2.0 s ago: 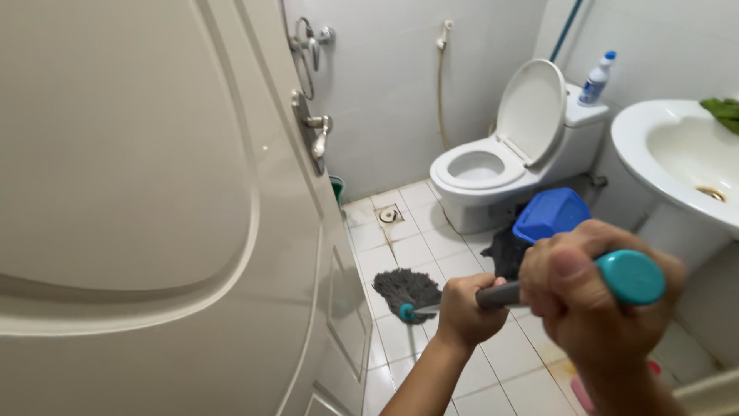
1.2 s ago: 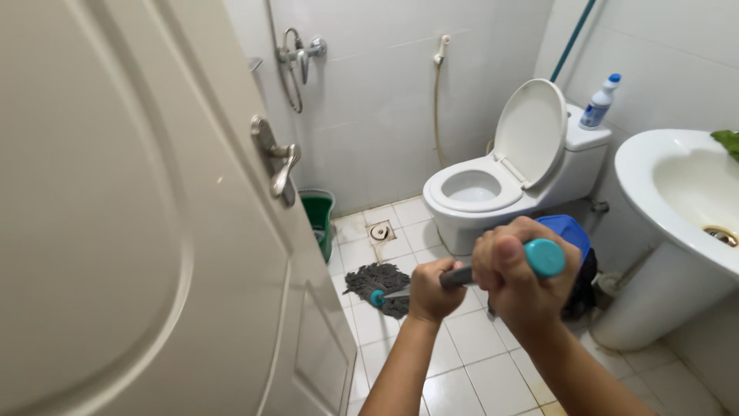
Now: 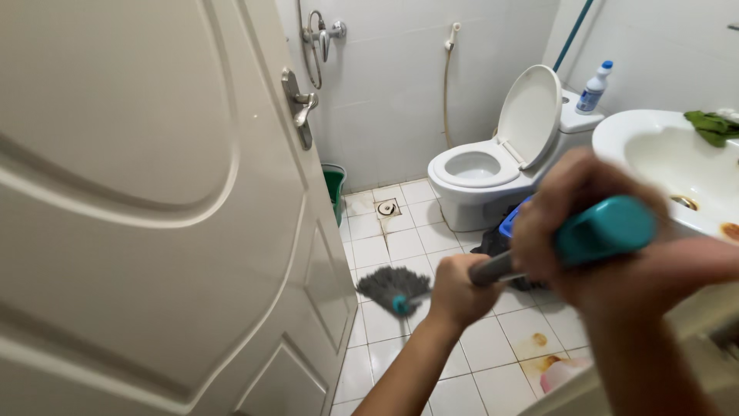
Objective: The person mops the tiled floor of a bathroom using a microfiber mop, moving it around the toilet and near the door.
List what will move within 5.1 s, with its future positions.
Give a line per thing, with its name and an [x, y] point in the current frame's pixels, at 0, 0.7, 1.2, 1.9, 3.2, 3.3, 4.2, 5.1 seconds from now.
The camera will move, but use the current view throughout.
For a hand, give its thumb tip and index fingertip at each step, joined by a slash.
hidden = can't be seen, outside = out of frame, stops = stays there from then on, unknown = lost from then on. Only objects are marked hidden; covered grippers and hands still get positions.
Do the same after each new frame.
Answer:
grey microfiber mop with grey and teal handle: [401, 303] outside outside [428, 261] [401, 223] [397, 205] [372, 154] [387, 231]
left hand: [509, 275]/[492, 282] outside outside [507, 247]/[497, 249] [459, 211]/[450, 223] [451, 197]/[440, 211] [416, 176]/[414, 177] [478, 203]/[466, 216]
right hand: [703, 258]/[559, 235] outside outside [565, 190]/[539, 223] [500, 153]/[486, 183] [478, 143]/[469, 171] [430, 152]/[427, 168] [502, 107]/[511, 150]

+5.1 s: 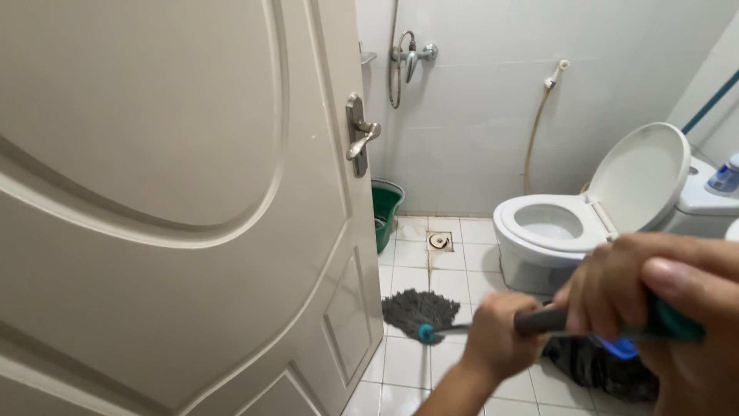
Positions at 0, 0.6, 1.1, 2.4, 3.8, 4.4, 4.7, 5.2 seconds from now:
grey microfiber mop with grey and teal handle: [427, 332] [438, 284] [450, 256] [437, 279] [449, 234] [507, 277] [511, 258] [503, 232]
left hand: [556, 317]/[535, 328] [539, 267]/[523, 271] [522, 246]/[513, 258] [514, 275]/[493, 295] [508, 259]/[499, 270] [637, 310]/[606, 333] [595, 279]/[571, 298] [559, 257]/[545, 268]
right hand: [640, 252]/[637, 313] [652, 171]/[615, 214] [590, 202]/[566, 236] [581, 245]/[557, 286] [558, 246]/[550, 282] outside [693, 248]/[674, 295] [579, 240]/[576, 278]

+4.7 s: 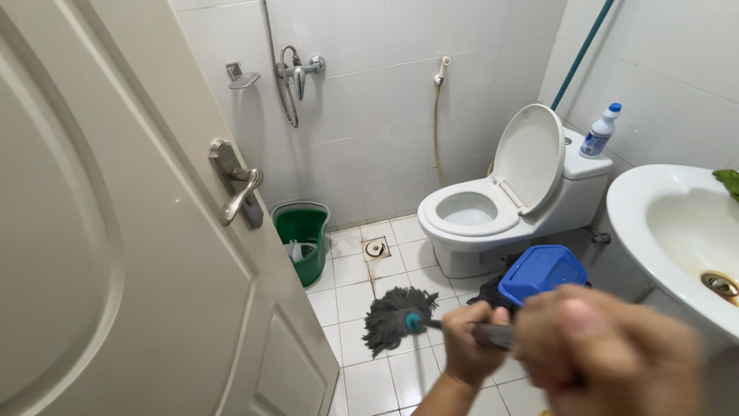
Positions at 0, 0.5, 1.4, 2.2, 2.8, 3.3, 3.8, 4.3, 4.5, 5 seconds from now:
grey microfiber mop with grey and teal handle: [413, 321] [407, 275] [418, 338] [405, 301] [347, 360] [328, 252] [321, 213] [331, 262] [336, 333] outside
left hand: [504, 309]/[487, 333] [469, 281]/[460, 293] [554, 304]/[531, 326] [488, 326]/[466, 328] [478, 367]/[456, 385] [400, 276]/[388, 289] [375, 234]/[370, 237] [405, 270]/[395, 273] [421, 313]/[406, 322] outside
right hand: [579, 310]/[573, 367] [476, 288]/[482, 330] [715, 251]/[689, 318] [519, 357]/[508, 376] outside [408, 274]/[408, 295] [375, 221]/[377, 237] [409, 255]/[408, 286] [426, 316]/[434, 361] unknown

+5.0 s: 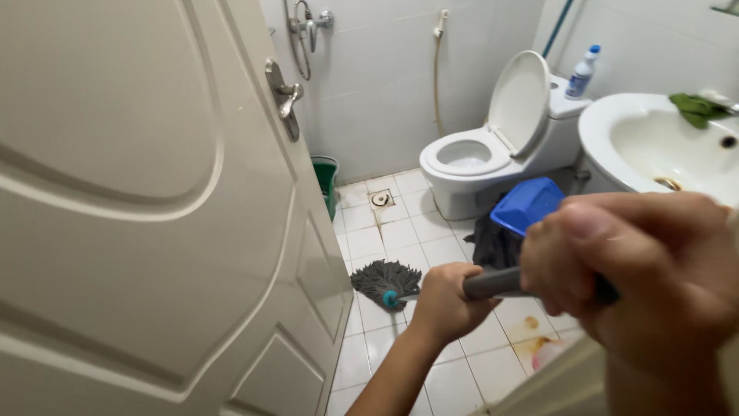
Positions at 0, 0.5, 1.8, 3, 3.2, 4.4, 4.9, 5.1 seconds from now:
grey microfiber mop with grey and teal handle: [391, 297] outside outside [389, 128] [379, 113] [385, 86] [392, 100] [389, 99]
left hand: [500, 301]/[485, 289] outside outside [429, 159]/[421, 171] [426, 131]/[418, 143] [423, 88]/[420, 97] [416, 133]/[417, 128] [426, 114]/[426, 115]

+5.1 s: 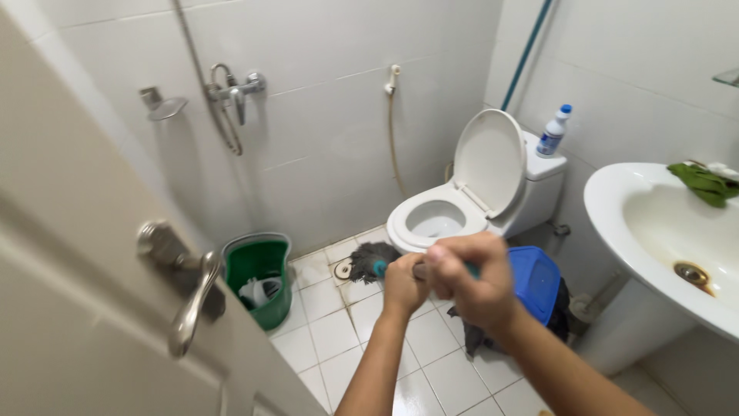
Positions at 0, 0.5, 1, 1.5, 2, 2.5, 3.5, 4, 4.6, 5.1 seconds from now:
grey microfiber mop with grey and teal handle: [380, 267] outside [300, 366] [277, 264] [321, 376] outside hidden hidden hidden outside
left hand: [432, 261]/[428, 257] [505, 359]/[483, 375] [386, 302]/[372, 324] [336, 256]/[334, 263] [427, 352]/[410, 370] outside outside unknown
right hand: [438, 251]/[440, 289] [738, 324]/outside [392, 284]/[402, 321] [335, 253]/[343, 272] [481, 415]/outside unknown

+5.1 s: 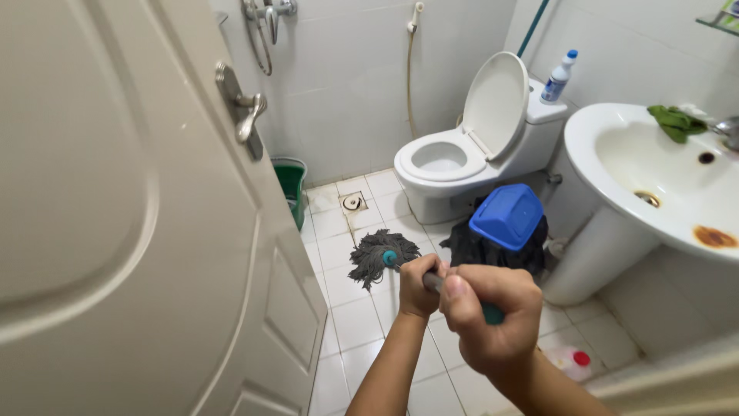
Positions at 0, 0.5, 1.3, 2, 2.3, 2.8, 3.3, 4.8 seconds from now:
grey microfiber mop with grey and teal handle: [389, 258] [380, 153] [378, 132] [387, 134] [387, 123] [383, 116] [380, 117] [363, 95]
left hand: [446, 262]/[437, 275] [433, 170]/[425, 181] [449, 136]/[442, 155] [455, 131]/[441, 142] [451, 122]/[439, 137] [438, 133]/[431, 144] [431, 142]/[417, 118] [405, 96]/[402, 115]
right hand: [457, 278]/[454, 311] [433, 126]/[432, 154] [481, 49]/[487, 91] outside/[469, 12] [463, 17]/[457, 49] [446, 78]/[446, 99] [433, 84]/[430, 107] [390, 62]/[389, 82]

